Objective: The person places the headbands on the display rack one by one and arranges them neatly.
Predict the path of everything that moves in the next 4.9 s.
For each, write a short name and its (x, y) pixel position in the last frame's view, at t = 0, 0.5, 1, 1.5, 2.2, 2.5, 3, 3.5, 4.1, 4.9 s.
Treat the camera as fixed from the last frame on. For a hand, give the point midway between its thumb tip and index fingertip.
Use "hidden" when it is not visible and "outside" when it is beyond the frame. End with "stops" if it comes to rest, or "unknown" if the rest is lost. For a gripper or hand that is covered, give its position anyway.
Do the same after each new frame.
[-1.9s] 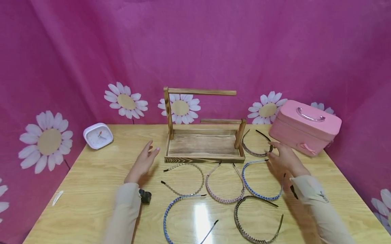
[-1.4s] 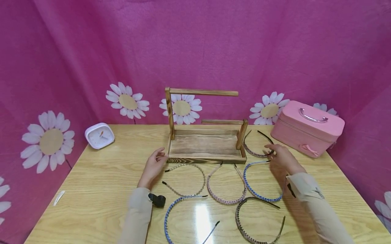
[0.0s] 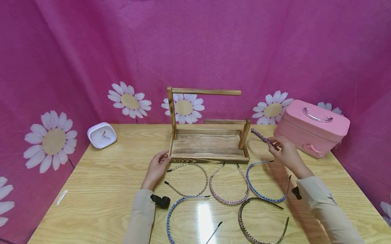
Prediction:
purple beaded headband: (261, 137) (265, 121) (265, 102) (249, 90) (222, 91) (207, 91) (184, 92) (175, 93) stops
right hand: (268, 142) (267, 127) (265, 103) (249, 91) (223, 95) (209, 94) (188, 96) (181, 98) (200, 128) (246, 170)

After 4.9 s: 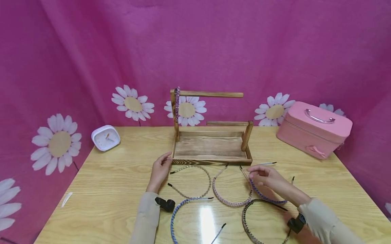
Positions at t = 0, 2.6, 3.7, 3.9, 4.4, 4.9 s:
blue beaded headband: (257, 192) hidden (240, 91) (229, 93) (204, 94) (189, 97)

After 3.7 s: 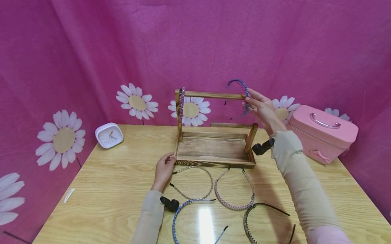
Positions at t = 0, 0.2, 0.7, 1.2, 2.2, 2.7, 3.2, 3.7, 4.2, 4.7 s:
blue beaded headband: (247, 92) (235, 94) (209, 94) (194, 97) (189, 100) stops
brown beaded headband: (250, 237) (250, 237) (250, 237) (250, 237) (250, 237) (250, 237) (250, 237) (250, 237) (249, 229) (257, 225)
right hand: (246, 94) (235, 95) (211, 97) (196, 98) (205, 122) (219, 158) (237, 195) (244, 219) (249, 225) (258, 223)

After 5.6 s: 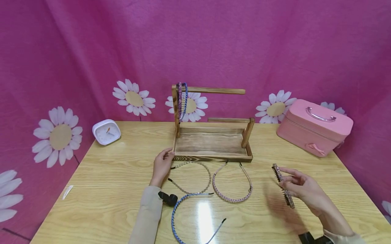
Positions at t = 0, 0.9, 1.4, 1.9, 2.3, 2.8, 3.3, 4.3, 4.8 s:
brown beaded headband: (282, 184) (269, 126) (263, 99) (242, 92) (223, 94) (200, 97) (191, 95) stops

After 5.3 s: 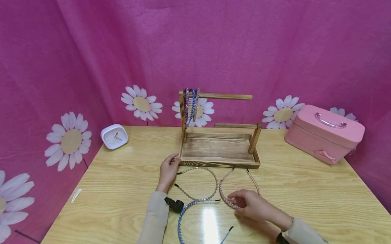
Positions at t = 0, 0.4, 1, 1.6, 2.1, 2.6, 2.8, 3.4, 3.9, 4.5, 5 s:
pink beaded headband: (236, 207) (236, 207) (242, 195) (269, 176) (286, 165) (287, 140) (284, 129) (273, 101) (249, 99) (215, 102) (205, 103)
right hand: (232, 203) (235, 203) (247, 195) (268, 170) (284, 157) (285, 133) (282, 122) (272, 93) (249, 91) (218, 93) (208, 95)

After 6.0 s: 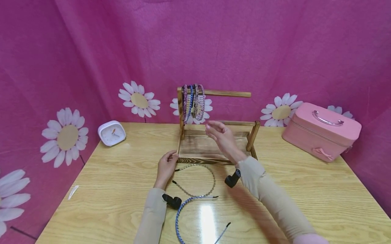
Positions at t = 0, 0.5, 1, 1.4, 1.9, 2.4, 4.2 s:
blue beaded headband: (177, 223) (177, 223) (177, 223) (177, 226) (179, 222) (197, 205) hidden
right hand: (210, 125) (197, 174) (184, 213) (179, 232) (183, 230) (205, 212) unknown

